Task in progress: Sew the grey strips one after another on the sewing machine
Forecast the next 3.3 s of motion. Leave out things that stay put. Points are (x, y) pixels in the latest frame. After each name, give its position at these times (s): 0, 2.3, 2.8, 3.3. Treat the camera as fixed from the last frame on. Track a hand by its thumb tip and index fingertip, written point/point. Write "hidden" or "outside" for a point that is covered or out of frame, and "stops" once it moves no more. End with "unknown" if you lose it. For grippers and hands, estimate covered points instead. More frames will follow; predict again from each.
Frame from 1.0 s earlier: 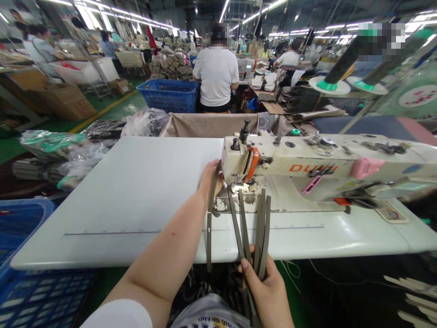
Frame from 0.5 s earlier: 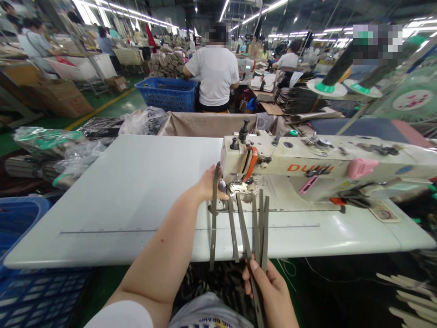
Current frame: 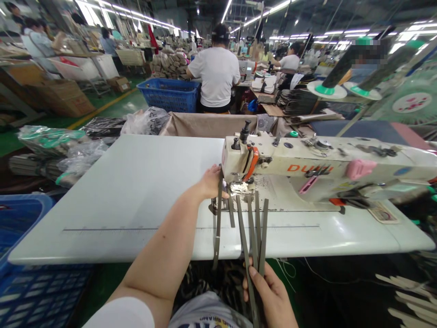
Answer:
bunch of grey strips: (256, 260) (255, 248) stops
chain of grey strips: (218, 214) hidden hidden (211, 208)
grey strip: (244, 246) (235, 228) stops
right hand: (249, 263)/(244, 264) (237, 250)/(240, 250) stops

